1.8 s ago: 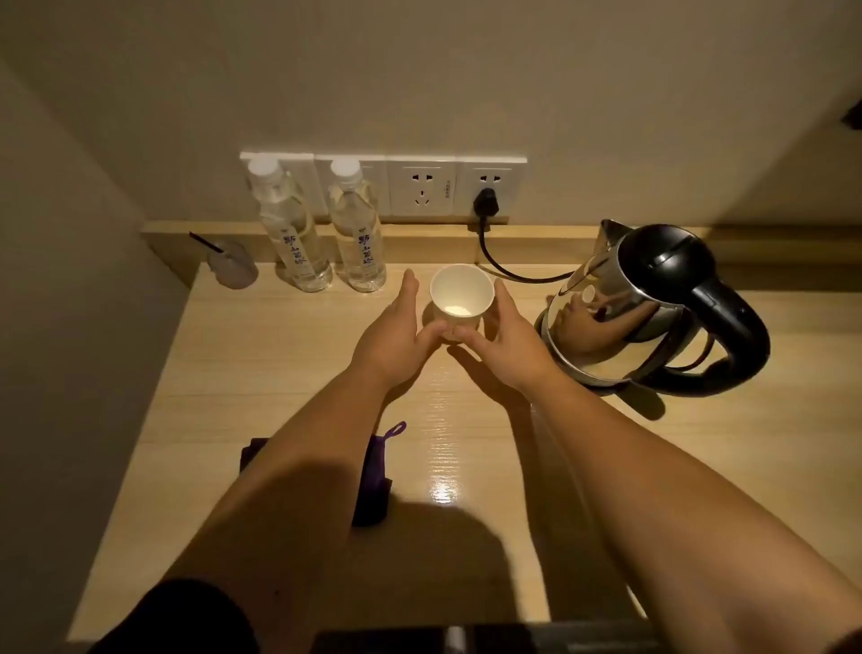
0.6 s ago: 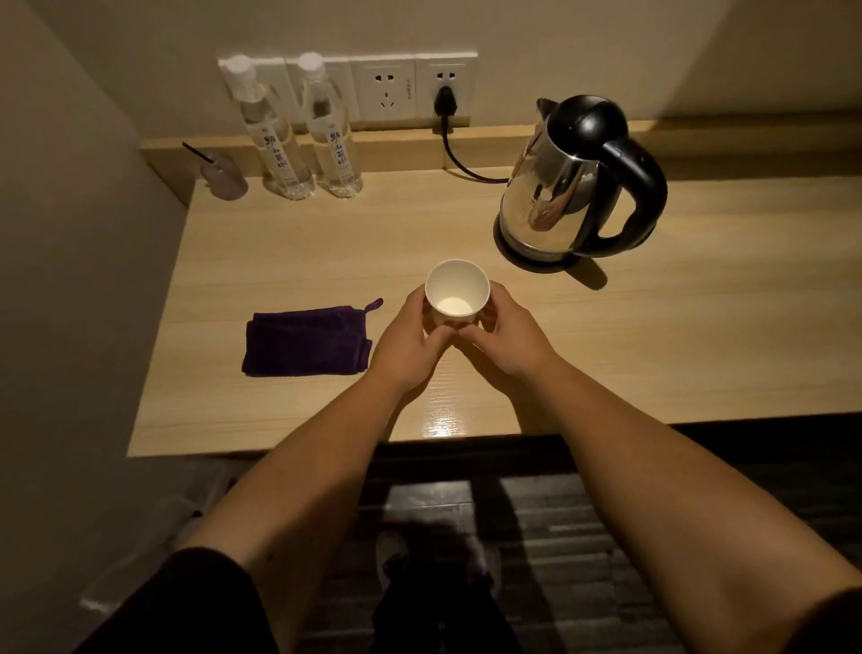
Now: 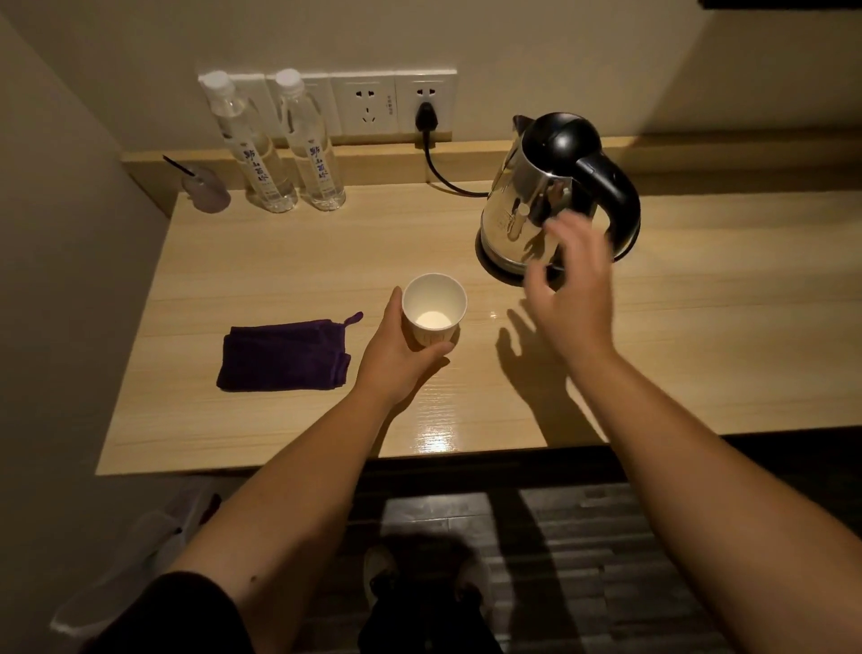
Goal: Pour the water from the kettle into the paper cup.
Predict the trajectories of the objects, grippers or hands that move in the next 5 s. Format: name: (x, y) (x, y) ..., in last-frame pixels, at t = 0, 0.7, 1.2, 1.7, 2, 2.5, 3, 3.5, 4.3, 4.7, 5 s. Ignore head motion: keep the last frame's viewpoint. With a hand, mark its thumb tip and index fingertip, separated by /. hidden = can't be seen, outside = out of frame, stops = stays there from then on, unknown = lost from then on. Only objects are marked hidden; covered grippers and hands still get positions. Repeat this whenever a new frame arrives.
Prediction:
steel electric kettle: (547, 198) (553, 196) (615, 275) (600, 326) (574, 321) (573, 310) (576, 298) (575, 286) (578, 284) stops
left hand: (449, 343)/(405, 286) (452, 338)/(411, 290) (461, 340)/(421, 295) stops
right hand: (536, 261)/(550, 219) (594, 221)/(612, 194) (673, 320)/(685, 295) (654, 336)/(671, 313) (615, 312)/(628, 277) (579, 287)/(587, 248) (559, 273)/(571, 234) (539, 254)/(543, 213) (537, 253)/(540, 216) (535, 250)/(537, 212) (534, 249)/(536, 210)

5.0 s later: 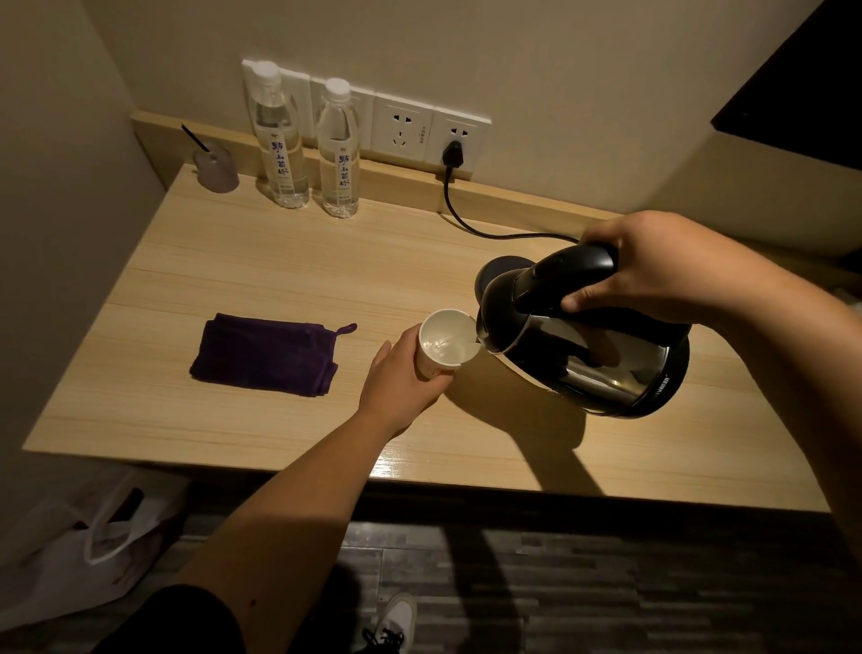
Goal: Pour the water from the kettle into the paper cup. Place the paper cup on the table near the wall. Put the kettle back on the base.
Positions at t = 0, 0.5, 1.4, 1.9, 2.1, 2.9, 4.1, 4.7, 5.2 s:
white paper cup: (447, 342) (448, 344) (448, 342) (447, 340) (448, 335) (404, 212) stops
steel electric kettle: (580, 334) (565, 347) (615, 370) (624, 373) (624, 373) (624, 373) (624, 373) (600, 367) (602, 340)
left hand: (451, 374)/(425, 323) (454, 374)/(427, 324) (463, 372)/(432, 326) (449, 368)/(422, 308) (447, 360)/(439, 304) (412, 225)/(397, 186) (421, 378)/(411, 338) stops
right hand: (557, 300)/(566, 265) (594, 329)/(608, 301) (664, 408)/(690, 398) (446, 391)/(488, 328) (431, 368)/(456, 314) (397, 239)/(414, 199) (512, 363)/(515, 339) (664, 413)/(700, 383) (673, 378)/(684, 371)

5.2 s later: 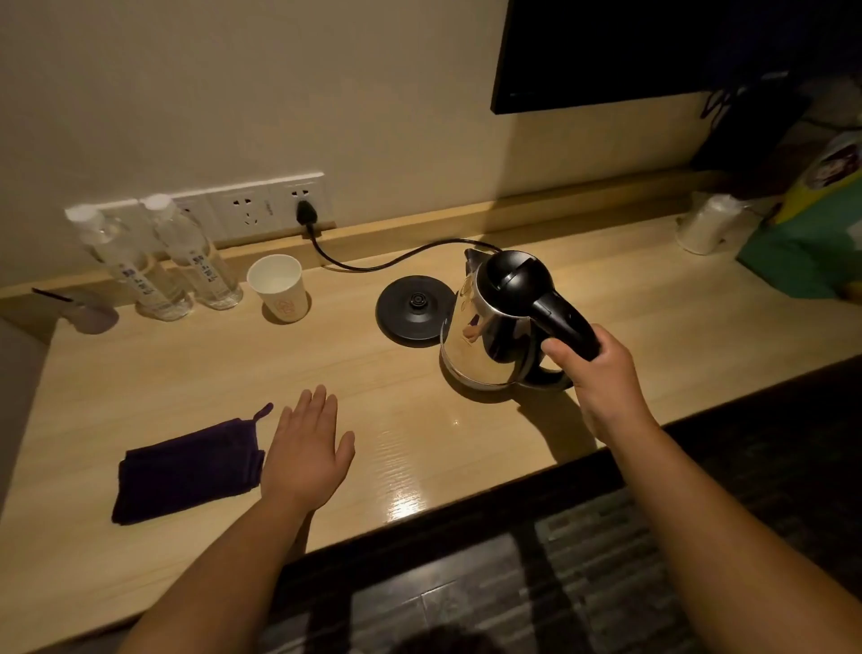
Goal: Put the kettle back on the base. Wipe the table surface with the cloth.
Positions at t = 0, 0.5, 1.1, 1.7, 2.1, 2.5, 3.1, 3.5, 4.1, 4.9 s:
steel electric kettle: (504, 322) (434, 274) (427, 273) (425, 285) stops
purple cloth: (187, 469) (187, 469) (187, 469) (187, 469) (187, 469) (187, 469) (176, 469) (184, 467) (217, 578) (82, 377)
left hand: (349, 428)/(331, 394) (349, 427)/(330, 390) (349, 428)/(329, 390) (348, 426)/(330, 388) (291, 453)/(267, 413) (135, 494)/(95, 457) (4, 574)/outside (5, 564)/outside (2, 563)/outside (10, 562)/(9, 588)
right hand: (543, 341)/(553, 330) (459, 275)/(471, 264) (450, 273)/(461, 262) (445, 359)/(480, 333) (360, 424)/(382, 380) (222, 460)/(248, 414) (119, 526)/(130, 464) (128, 524)/(130, 465) (192, 648)/(133, 628) (47, 413)/(31, 382)

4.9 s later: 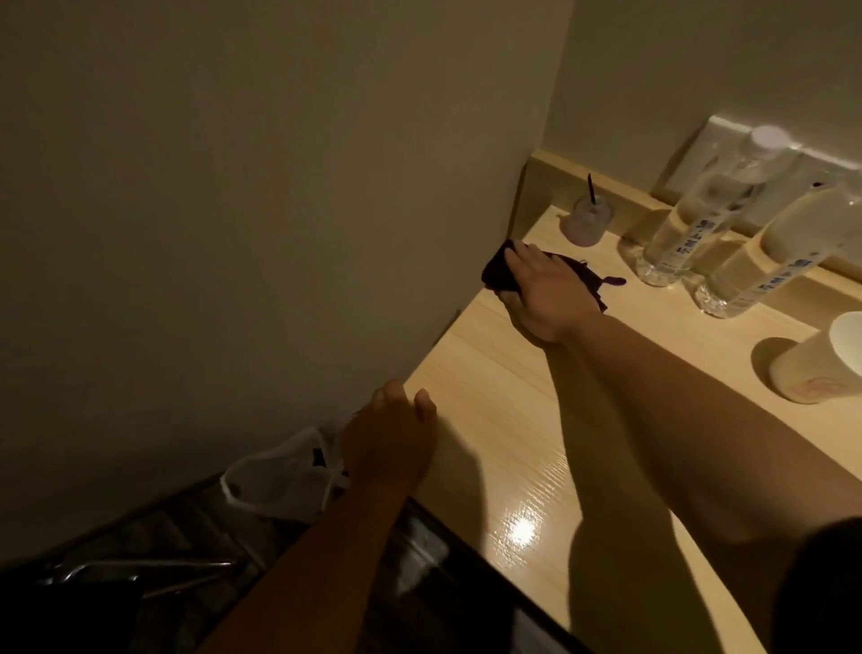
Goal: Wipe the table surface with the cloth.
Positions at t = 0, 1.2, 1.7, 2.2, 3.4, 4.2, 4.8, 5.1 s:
purple cloth: (541, 276) (713, 308) (641, 358) outside outside outside outside outside
left hand: (418, 391)/(398, 401) (412, 394)/(396, 399) (410, 395)/(392, 401) (411, 392)/(390, 392) (409, 392)/(386, 393) (484, 430)/(465, 385) stops
right hand: (504, 290)/(510, 251) (721, 297)/(709, 274) (605, 376)/(611, 333) outside outside/(709, 621) outside outside outside

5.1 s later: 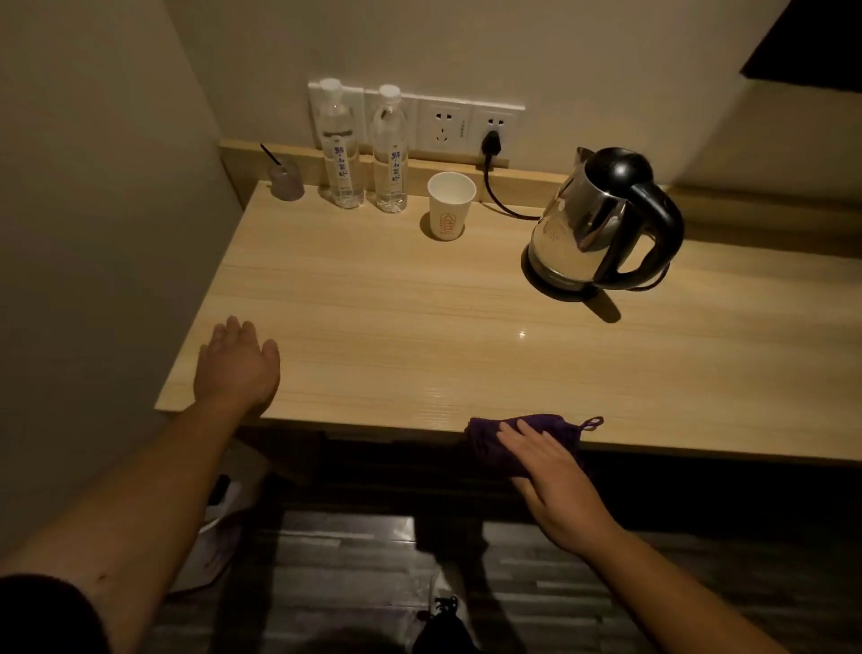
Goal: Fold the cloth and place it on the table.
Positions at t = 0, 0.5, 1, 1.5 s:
purple cloth: (521, 442) (368, 548) (311, 592) (359, 360)
left hand: (266, 342)/(242, 330) (327, 435)/(347, 442) outside/(310, 497) (293, 326)/(307, 313)
right hand: (507, 471)/(494, 427) (389, 555)/(349, 529) (302, 587)/(269, 534) (421, 374)/(403, 355)

